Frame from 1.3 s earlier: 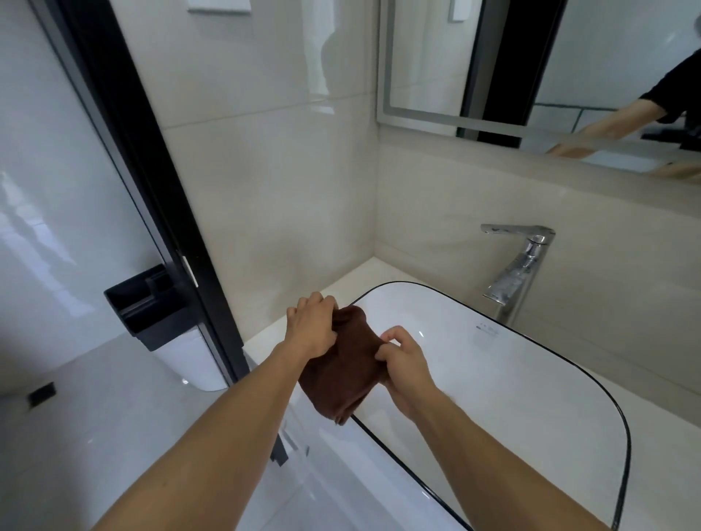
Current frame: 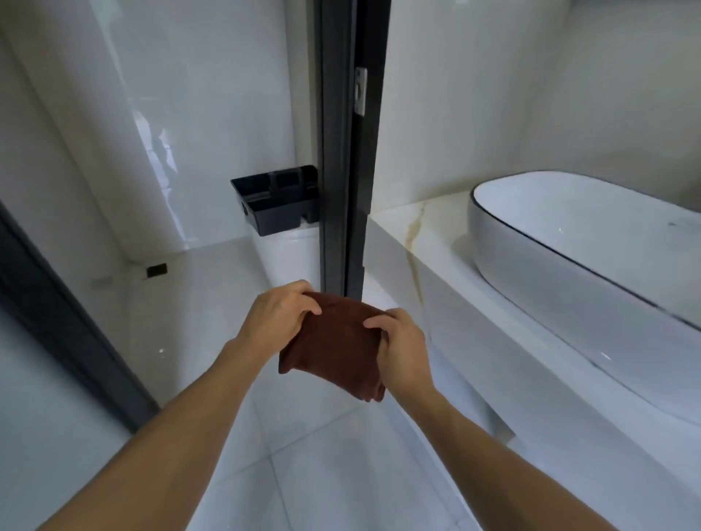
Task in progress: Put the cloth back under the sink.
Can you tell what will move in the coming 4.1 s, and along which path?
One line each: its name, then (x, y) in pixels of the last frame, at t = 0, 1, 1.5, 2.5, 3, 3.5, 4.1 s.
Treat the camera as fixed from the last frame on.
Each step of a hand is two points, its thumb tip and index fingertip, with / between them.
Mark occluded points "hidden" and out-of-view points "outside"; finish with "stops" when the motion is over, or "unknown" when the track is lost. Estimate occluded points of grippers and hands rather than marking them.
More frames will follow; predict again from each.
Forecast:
brown folded cloth: (334, 345) (425, 403) (438, 398) (436, 398) (450, 396) (457, 395) (456, 386)
left hand: (306, 305)/(321, 310) (401, 370)/(413, 366) (434, 385)/(445, 363) (446, 374)/(446, 354) (450, 366)/(456, 351) (450, 355)/(457, 349) (444, 368)/(437, 347)
right hand: (385, 331)/(365, 324) (451, 415)/(447, 394) (456, 411)/(469, 388) (450, 398)/(466, 382) (489, 392)/(493, 385) (493, 389)/(496, 383) (451, 401)/(477, 390)

